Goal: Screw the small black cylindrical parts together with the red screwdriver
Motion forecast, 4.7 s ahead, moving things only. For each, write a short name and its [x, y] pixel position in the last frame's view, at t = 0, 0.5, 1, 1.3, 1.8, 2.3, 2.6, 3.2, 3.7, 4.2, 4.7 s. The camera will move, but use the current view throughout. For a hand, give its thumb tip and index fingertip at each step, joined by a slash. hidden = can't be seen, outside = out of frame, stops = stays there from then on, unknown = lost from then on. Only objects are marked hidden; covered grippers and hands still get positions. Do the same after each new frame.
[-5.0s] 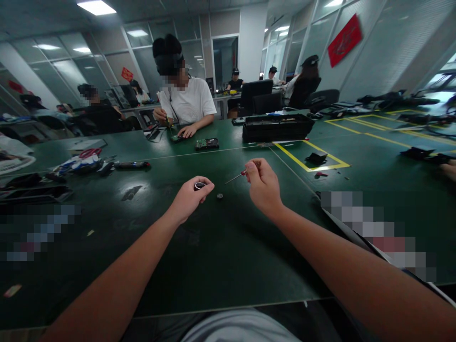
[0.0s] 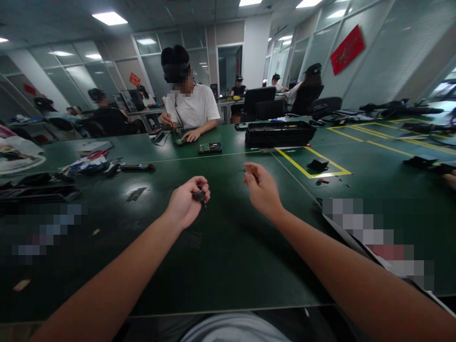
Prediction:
red screwdriver: [247, 171] [251, 177] [240, 182] [236, 182] [235, 187] [236, 187] [234, 186] [234, 185] [246, 179] [243, 183] [246, 180]
black cylinder with silver rim: [200, 198] [223, 194] [221, 194] [218, 193] [217, 192] [217, 192] [215, 192] [214, 191] [219, 193] [220, 195] [212, 187]
small round metal insert: hidden hidden hidden hidden hidden hidden hidden hidden [223, 194] [225, 196] [232, 198]
left hand: [200, 190]/[203, 182] [233, 200]/[231, 189] [230, 199]/[230, 188] [226, 197]/[226, 186] [224, 196]/[224, 186] [224, 197]/[224, 186] [221, 196]/[222, 186] [221, 195]/[222, 184] [223, 197]/[225, 187] [225, 201]/[226, 191] [218, 189]/[217, 178]
right hand: [246, 173]/[243, 167] [260, 165]/[257, 169] [245, 172]/[245, 177] [239, 179]/[236, 178] [238, 179]/[234, 181] [238, 178]/[236, 181] [234, 182]/[234, 184] [239, 180]/[236, 181] [257, 166]/[251, 174] [249, 170]/[246, 178] [253, 167]/[249, 175]

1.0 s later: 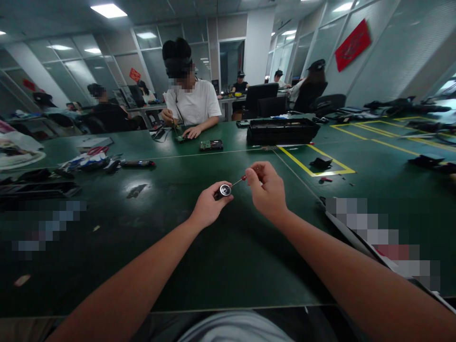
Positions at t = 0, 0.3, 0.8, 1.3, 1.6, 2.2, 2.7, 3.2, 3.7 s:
black cylinder with silver rim: [222, 191] [219, 190] [218, 189] [218, 189] [216, 189] [216, 189] [220, 190] [222, 192] [214, 184]
small round metal insert: hidden hidden hidden hidden hidden hidden [224, 191] [227, 194] [233, 195]
left hand: [232, 196]/[232, 185] [227, 194]/[227, 184] [225, 194]/[226, 183] [225, 194]/[226, 183] [222, 194]/[223, 183] [223, 193]/[223, 181] [224, 194]/[226, 184] [226, 198]/[228, 188] [220, 186]/[219, 175]
right hand: [248, 169]/[248, 174] [241, 176]/[239, 175] [241, 176]/[236, 178] [240, 175]/[238, 178] [236, 179]/[236, 182] [241, 177]/[239, 178] [260, 163]/[253, 171] [252, 167]/[249, 175] [256, 164]/[252, 172]

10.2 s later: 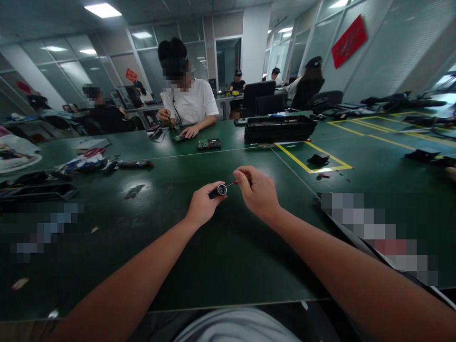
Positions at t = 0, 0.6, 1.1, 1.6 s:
red screwdriver: [236, 181] [235, 182] [234, 178] [244, 175]
small round metal insert: hidden hidden [218, 187] [232, 213]
right hand: [236, 173]/[234, 176] [239, 174]/[234, 172] [240, 171]/[238, 173] [253, 164]/[249, 169]

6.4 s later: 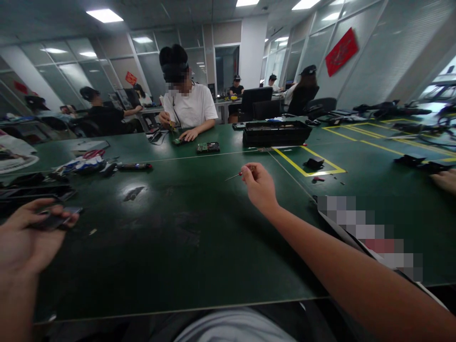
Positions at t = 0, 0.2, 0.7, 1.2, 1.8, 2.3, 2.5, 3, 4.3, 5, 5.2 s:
red screwdriver: [240, 174] [240, 177] [239, 180] [236, 180] [232, 182] [229, 184] [229, 186] [232, 188] [233, 187] [232, 182] [243, 182]
black cylinder with silver rim: [50, 221] [121, 198] [205, 191] [210, 196] [210, 195] [209, 194] [210, 195] [211, 196] [211, 197] [211, 196] [214, 196]
left hand: [72, 211]/[67, 196] [123, 192]/[122, 182] [208, 190]/[211, 182] [216, 201]/[218, 188] [216, 199]/[216, 186] [216, 200]/[216, 186] [216, 201]/[217, 188] [216, 201]/[217, 188] [215, 201]/[217, 188] [217, 201]/[219, 187] [219, 201]/[221, 186]
right hand: [243, 167]/[241, 170] [242, 168]/[240, 171] [236, 173]/[238, 177] [242, 171]/[240, 173] [234, 177]/[234, 180] [230, 181]/[230, 181] [231, 179]/[228, 183] [234, 177]/[229, 180] [235, 177]/[229, 179] [237, 173]/[235, 179] [248, 170]/[245, 177]

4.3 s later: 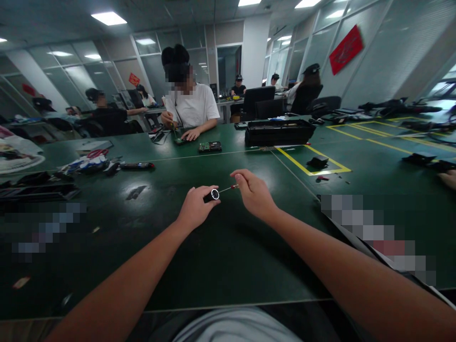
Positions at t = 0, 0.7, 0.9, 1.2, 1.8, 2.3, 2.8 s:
red screwdriver: [234, 186] [233, 181] [245, 181] stops
black cylinder with silver rim: [212, 196] [213, 195] [216, 195] [216, 197] [212, 193] [199, 185] [214, 191]
left hand: [217, 200]/[219, 187] [218, 200]/[221, 186] [221, 200]/[223, 185] [221, 202]/[224, 187] [221, 198]/[219, 184] [213, 186]/[210, 185] [221, 197]/[218, 194]
right hand: [236, 176]/[231, 178] [239, 172]/[237, 177] [250, 169]/[248, 176] stops

